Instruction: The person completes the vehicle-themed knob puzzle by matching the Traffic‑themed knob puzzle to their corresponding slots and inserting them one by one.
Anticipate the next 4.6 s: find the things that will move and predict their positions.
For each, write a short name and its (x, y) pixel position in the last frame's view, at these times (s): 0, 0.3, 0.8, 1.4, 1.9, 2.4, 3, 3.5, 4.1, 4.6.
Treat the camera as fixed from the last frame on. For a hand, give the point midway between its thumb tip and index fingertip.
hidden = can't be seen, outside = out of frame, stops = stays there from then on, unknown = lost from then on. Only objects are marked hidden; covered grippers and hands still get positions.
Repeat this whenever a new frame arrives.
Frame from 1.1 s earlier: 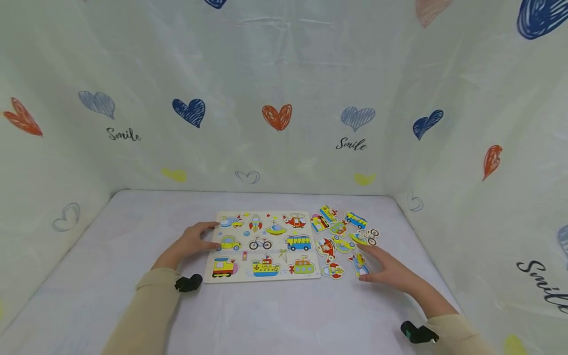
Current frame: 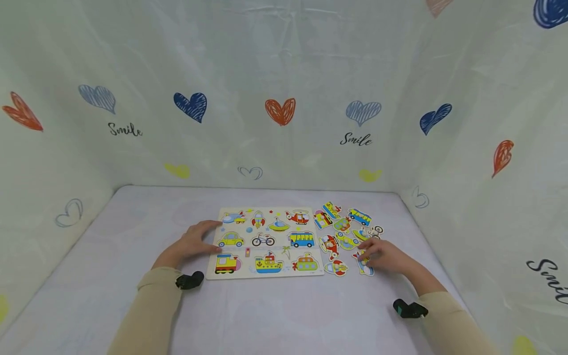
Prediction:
blue and yellow airplane puzzle piece: (364, 262) (365, 263) (364, 262) (364, 262) (361, 261) (344, 252) (315, 245) (291, 236) (264, 227) (250, 219)
right hand: (361, 265) (361, 265) (361, 265) (360, 266) (356, 264) (339, 254) (309, 247) (285, 238) (260, 228) (246, 221)

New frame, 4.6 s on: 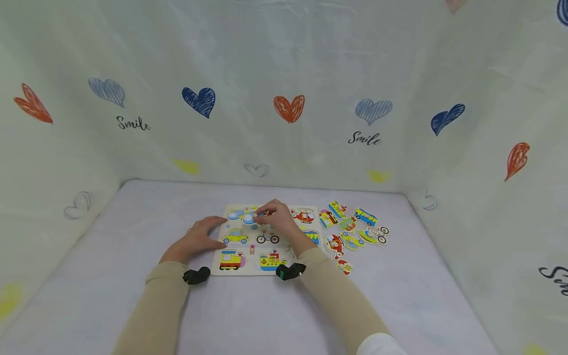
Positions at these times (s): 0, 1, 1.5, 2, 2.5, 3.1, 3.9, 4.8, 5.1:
blue and yellow airplane puzzle piece: (256, 216) (240, 212) stops
right hand: (251, 218) (235, 211) (234, 212) (234, 213) (233, 214) (233, 214) (233, 214) (240, 208) (245, 207)

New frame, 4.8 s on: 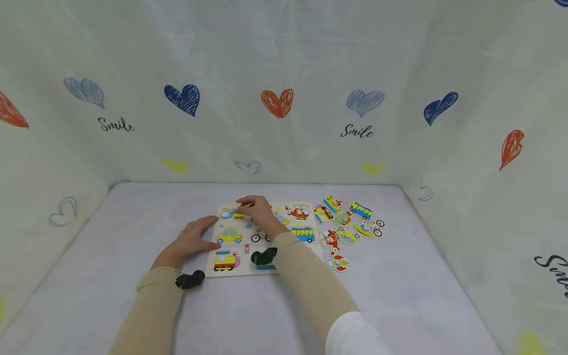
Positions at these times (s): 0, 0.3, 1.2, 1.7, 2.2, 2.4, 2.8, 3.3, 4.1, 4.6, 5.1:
right hand: (232, 207) (237, 206) (269, 205) (287, 221) (308, 232) (314, 238) (324, 252) (332, 264) stops

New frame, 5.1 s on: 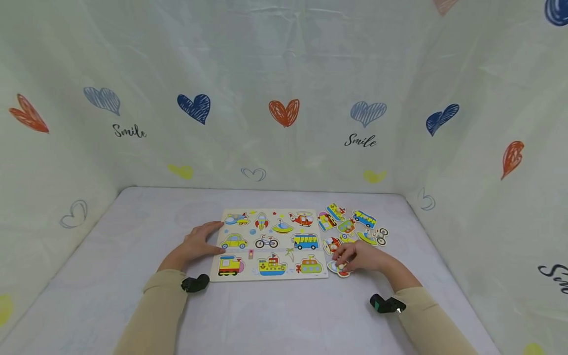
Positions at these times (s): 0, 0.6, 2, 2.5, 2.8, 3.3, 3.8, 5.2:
red and white rocket puzzle piece: (339, 267) (328, 261) (284, 238) (274, 234) (270, 230) (262, 222) stops
right hand: (336, 271) (324, 264) (278, 238) (269, 234) (267, 229) (261, 221) (257, 218) (256, 221)

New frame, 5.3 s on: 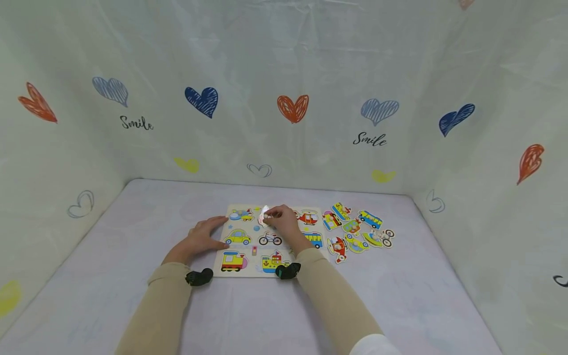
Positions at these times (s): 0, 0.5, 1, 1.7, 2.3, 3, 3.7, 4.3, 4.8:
right hand: (261, 219) (260, 220) (261, 220) (263, 215) (278, 214) (303, 223) (337, 235) (361, 242) (375, 239)

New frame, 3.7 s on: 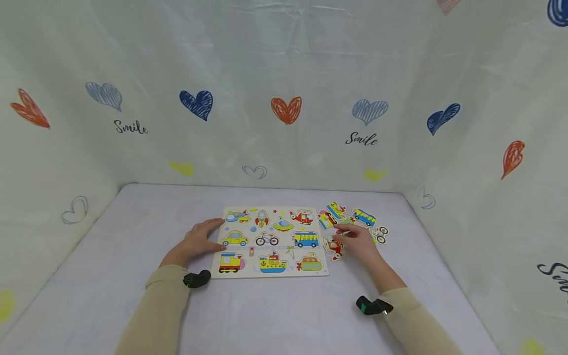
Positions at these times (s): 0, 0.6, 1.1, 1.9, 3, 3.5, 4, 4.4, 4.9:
yellow and blue UFO puzzle piece: (368, 235) (368, 235) (368, 235) (368, 236) (364, 232) (350, 227) (336, 225) (326, 224) (310, 228)
right hand: (333, 233) (356, 239) (369, 237) (369, 236) (366, 232) (353, 229) (338, 227) (326, 225) (309, 227)

